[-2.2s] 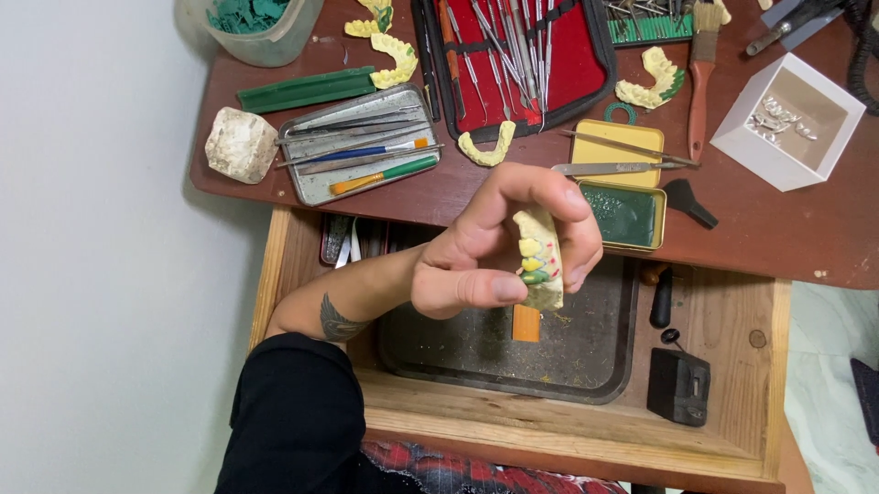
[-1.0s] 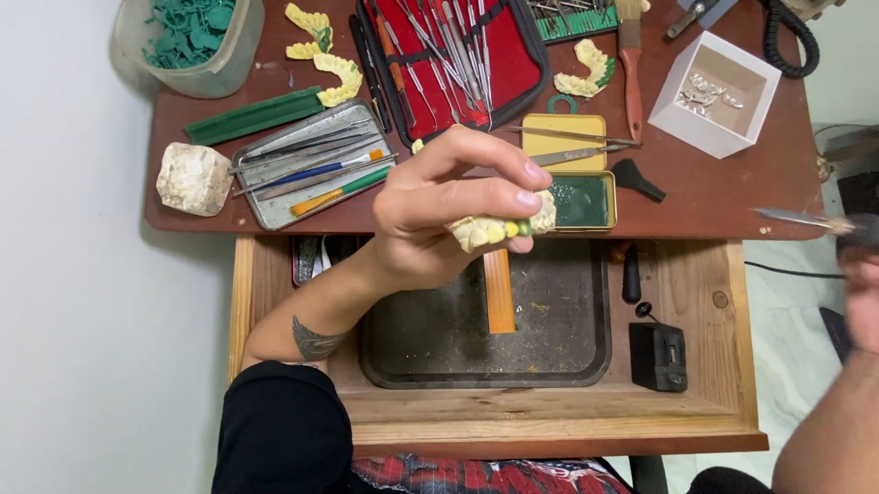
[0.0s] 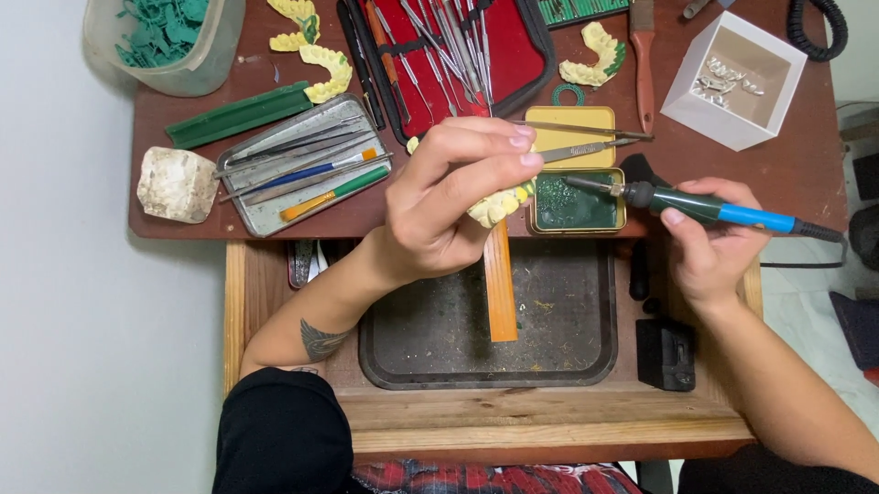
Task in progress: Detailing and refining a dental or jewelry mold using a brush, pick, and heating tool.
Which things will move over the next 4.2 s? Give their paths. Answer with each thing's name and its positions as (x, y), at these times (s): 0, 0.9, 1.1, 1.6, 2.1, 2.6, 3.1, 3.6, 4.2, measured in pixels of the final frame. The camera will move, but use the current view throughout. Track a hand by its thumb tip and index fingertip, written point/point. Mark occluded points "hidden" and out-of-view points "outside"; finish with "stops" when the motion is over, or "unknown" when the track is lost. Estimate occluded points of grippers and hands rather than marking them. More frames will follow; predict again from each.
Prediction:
yellow dental cast with green wax tooth: (500, 204) (495, 219) (495, 220) (500, 300) (479, 286) (483, 305) (484, 318) stops
green and blue soldering iron: (700, 207) (695, 208) (694, 209) (822, 257) (802, 258) (755, 274) (747, 287) (741, 289) (735, 289)
left hand: (507, 178)/(532, 158) (510, 213)/(519, 183) (509, 218)/(520, 184) (516, 292)/(528, 259) (476, 305)/(459, 253) (500, 305)/(462, 285) (494, 298)/(462, 296) (488, 316)/(464, 290) (483, 308)/(466, 296)
right hand: (671, 208)/(690, 193) (666, 210)/(686, 192) (666, 210)/(686, 192) (861, 304)/(878, 242) outside (821, 310)/(823, 250) (809, 321)/(821, 270) (801, 327)/(817, 275) (795, 325)/(810, 277)

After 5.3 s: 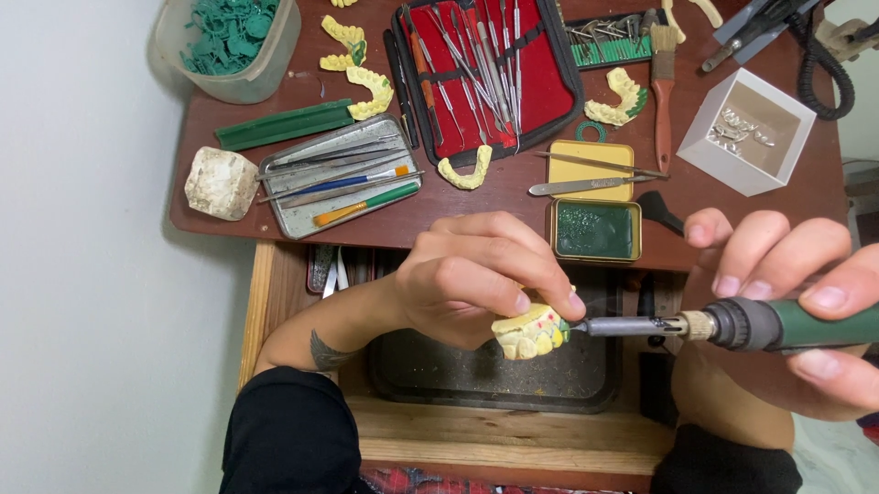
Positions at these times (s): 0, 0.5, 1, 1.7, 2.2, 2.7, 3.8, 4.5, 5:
yellow dental cast with green wax tooth: (532, 331) (532, 332) (535, 339) (536, 341) (553, 343) (555, 339) (547, 322) (538, 209) (534, 253)
green and blue soldering iron: (753, 324) (759, 327) (778, 328) (801, 325) (800, 322) (814, 310) (822, 306) (828, 322) (827, 297)
left hand: (532, 318)/(520, 306) (535, 319)/(519, 308) (531, 328)/(523, 325) (518, 321)/(512, 329) (532, 327)/(524, 343) (549, 345)/(531, 353) (526, 361)/(524, 372) (523, 213)/(519, 127) (515, 261)/(568, 181)
right hand: (809, 362)/(820, 317) (815, 366)/(828, 321) (833, 371)/(845, 322) (855, 366)/(857, 317) (856, 362)/(857, 316) (833, 329)/(847, 318) (869, 351)/(872, 312) outside outside

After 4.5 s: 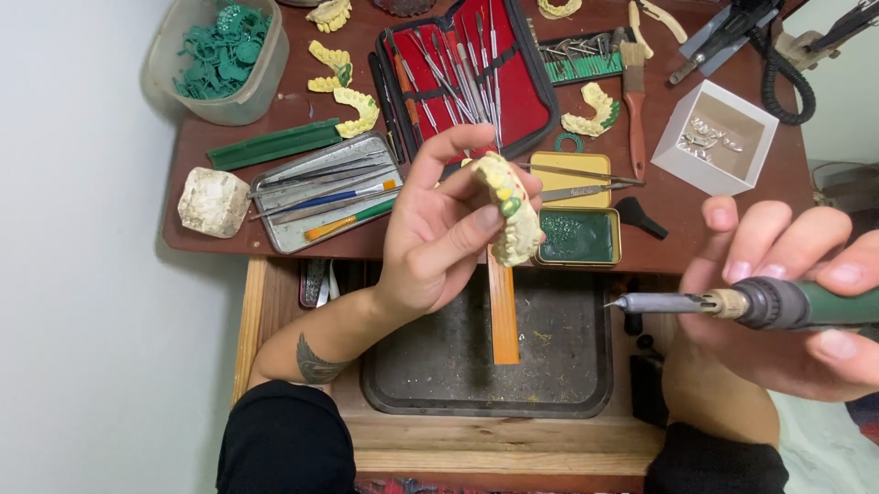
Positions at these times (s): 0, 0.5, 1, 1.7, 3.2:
yellow dental cast with green wax tooth: (510, 210) (507, 250) (505, 269) (502, 317) (494, 301)
green and blue soldering iron: (775, 303) (775, 281) (769, 266) stops
left hand: (495, 214)/(490, 136) (488, 258)/(535, 183) (482, 276)/(531, 203) (488, 294)/(494, 246) (480, 283)/(511, 249)
right hand: (826, 343)/(838, 293) (825, 322)/(820, 269) (825, 311)/(786, 279) (825, 306)/(782, 271) (835, 316)/(788, 270)

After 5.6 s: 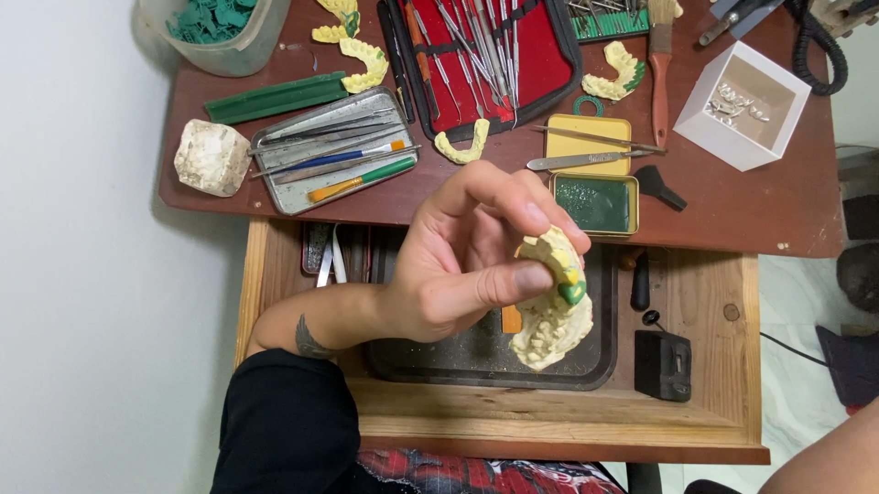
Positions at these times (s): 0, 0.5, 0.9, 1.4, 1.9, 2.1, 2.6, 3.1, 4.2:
yellow dental cast with green wax tooth: (554, 299) (548, 306) (562, 295) (579, 265) (580, 256) (582, 248) (543, 185) (563, 200) (573, 228)
thin metal needle file: (600, 139) (600, 139) (600, 139) (600, 139) (600, 139) (600, 139) (600, 139) (600, 139) (721, 87)
left hand: (542, 276)/(532, 229) (557, 281)/(533, 233) (566, 269)/(540, 230) (561, 242)/(548, 201) (567, 228)/(554, 188) (568, 223)/(559, 179) (541, 164)/(547, 126) (565, 201)/(569, 142) (555, 245)/(595, 167)

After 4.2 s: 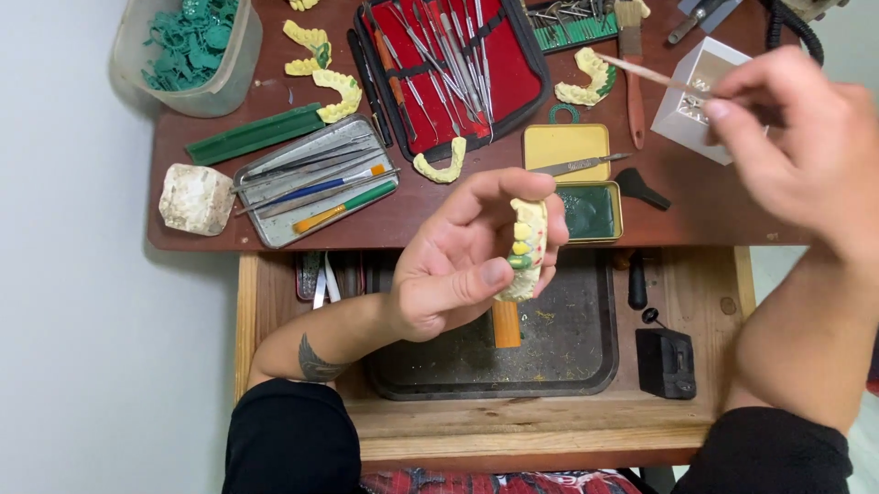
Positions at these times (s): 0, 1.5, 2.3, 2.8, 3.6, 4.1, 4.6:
yellow dental cast with green wax tooth: (525, 250) (528, 267) (523, 269) (525, 271) (519, 270) (523, 279) (524, 277)
thin metal needle file: (680, 86) (598, 281) (609, 285) (605, 280) (600, 277) (640, 273) (611, 280)
left hand: (507, 268)/(542, 187) (514, 290)/(548, 223) (506, 290)/(540, 226) (507, 294)/(538, 228) (502, 292)/(532, 227) (506, 296)/(537, 234) (510, 298)/(538, 237)
right hand: (714, 107)/(721, 99) (641, 270)/(632, 268) (644, 281)/(645, 268) (640, 275)/(637, 266) (637, 265)/(635, 261) (671, 273)/(673, 251) (652, 277)/(652, 262)

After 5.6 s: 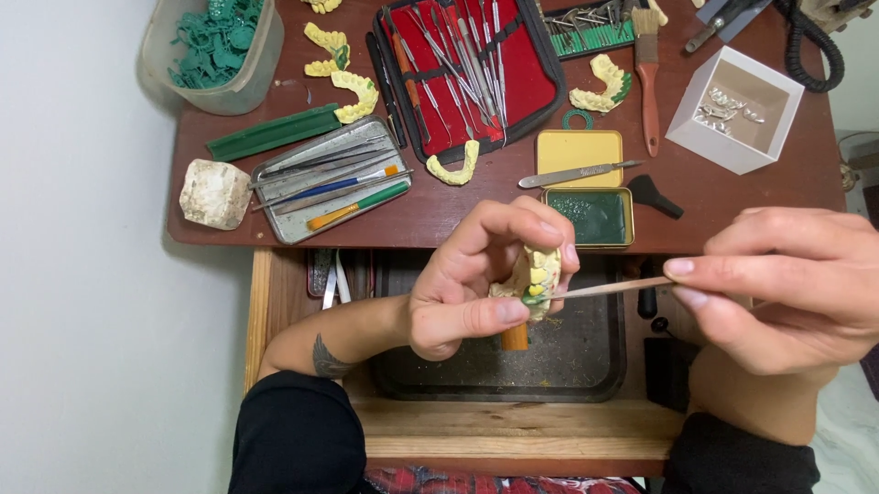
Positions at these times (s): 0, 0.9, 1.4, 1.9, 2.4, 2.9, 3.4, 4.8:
yellow dental cast with green wax tooth: (536, 283) (536, 280) (538, 283) (535, 284) (538, 288) (526, 282) (499, 275) (497, 276)
thin metal needle file: (637, 284) (625, 286) (620, 286) (622, 291) (622, 289) (669, 265) (640, 304) (607, 294)
left hand: (521, 307)/(549, 247) (522, 302)/(549, 243) (517, 299)/(553, 242) (514, 298)/(556, 240) (516, 302)/(557, 245) (526, 305)/(491, 302) (482, 316)/(469, 315) (500, 307)/(480, 328)
right hand: (678, 278)/(678, 261) (657, 283)/(660, 268) (659, 284)/(660, 269) (658, 292)/(660, 274) (656, 283)/(654, 274) (707, 279)/(721, 254) (677, 308)/(682, 295) (641, 286)/(648, 286)

